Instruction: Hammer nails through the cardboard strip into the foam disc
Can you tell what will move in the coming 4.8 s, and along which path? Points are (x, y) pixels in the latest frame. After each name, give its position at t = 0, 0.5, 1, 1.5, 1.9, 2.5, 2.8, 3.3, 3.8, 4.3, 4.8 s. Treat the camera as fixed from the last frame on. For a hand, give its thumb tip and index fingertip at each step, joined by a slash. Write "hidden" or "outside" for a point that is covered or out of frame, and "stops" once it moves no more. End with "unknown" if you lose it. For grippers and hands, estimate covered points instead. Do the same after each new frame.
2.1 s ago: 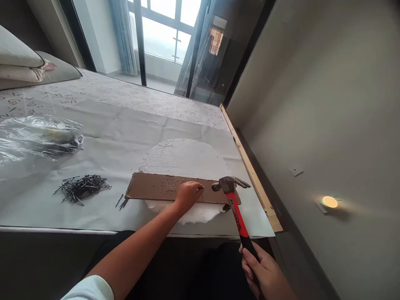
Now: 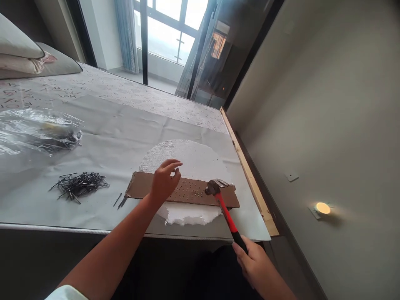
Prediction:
red and black claw hammer: (227, 217) (220, 223) (221, 222) (229, 220) (241, 218) (245, 217) (244, 217) (241, 214) (230, 215) (227, 219) (226, 223)
dark metal nail: (118, 200) (118, 200) (116, 202) (134, 170) (205, 190) (206, 190) (207, 191) (207, 191) (205, 192) hidden hidden
left hand: (177, 169)/(184, 165) (115, 186)/(114, 186) (120, 205)/(117, 201) (137, 172)/(139, 168) (206, 191)/(207, 192) (207, 190)/(209, 192) (208, 190)/(209, 191) (207, 192)/(208, 195) (204, 194)/(204, 198) (178, 168)/(183, 163) (116, 185)/(118, 184)
right hand: (230, 241)/(230, 253) (223, 251)/(231, 269) (223, 250)/(223, 256) (230, 245)/(231, 258) (246, 248)/(250, 269) (250, 245)/(256, 267) (251, 245)/(257, 268) (246, 242)/(251, 263) (239, 244)/(245, 262) (229, 243)/(235, 256) (229, 253)/(237, 267)

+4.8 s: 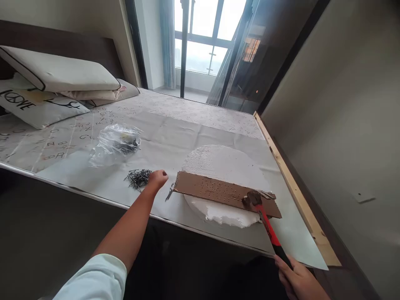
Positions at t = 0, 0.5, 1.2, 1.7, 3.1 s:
red and black claw hammer: (267, 225) (269, 227) (268, 225) (280, 221) (290, 221)
dark metal nail: (168, 196) (165, 183) (160, 163) (232, 189) (247, 190)
right hand: (272, 254)/(281, 272) (270, 256)/(281, 272) (270, 249)/(277, 264) (287, 251)/(288, 268) (302, 250)/(304, 272)

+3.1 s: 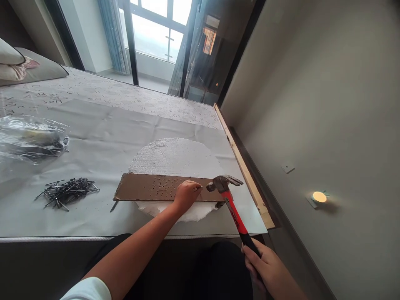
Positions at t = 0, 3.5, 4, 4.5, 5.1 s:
red and black claw hammer: (234, 213) (242, 234) (250, 228) (249, 217) (245, 216)
dark metal nail: (114, 206) hidden (163, 180) (199, 186) (201, 187)
right hand: (242, 243)/(246, 262) (247, 265)/(252, 282) (256, 257)/(260, 274) (255, 248)/(263, 269) (252, 242)/(260, 262)

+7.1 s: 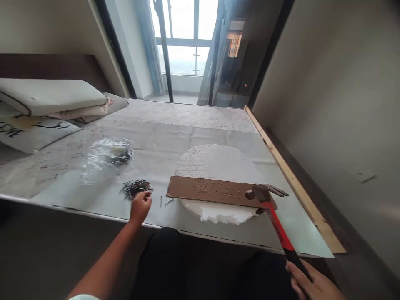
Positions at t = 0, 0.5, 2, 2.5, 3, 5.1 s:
dark metal nail: (161, 201) (158, 197) (240, 187) (242, 189) (242, 189) hidden
left hand: (149, 196)/(151, 193) (157, 199)/(156, 200) (243, 187)/(244, 189) (244, 189)/(245, 191) (241, 190)/(244, 194) (164, 200)/(167, 201)

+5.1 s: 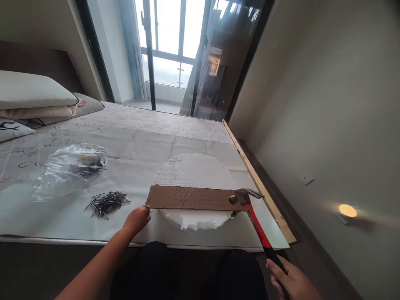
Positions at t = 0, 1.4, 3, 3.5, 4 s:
red and black claw hammer: hidden (271, 220) (258, 213) (247, 220) (211, 213)
dark metal nail: (149, 211) (226, 195) (225, 200) hidden hidden
left hand: (146, 214)/(148, 216) (226, 195)/(228, 196) (222, 201)/(227, 200) (207, 182)/(211, 179) (208, 290)/(204, 278)

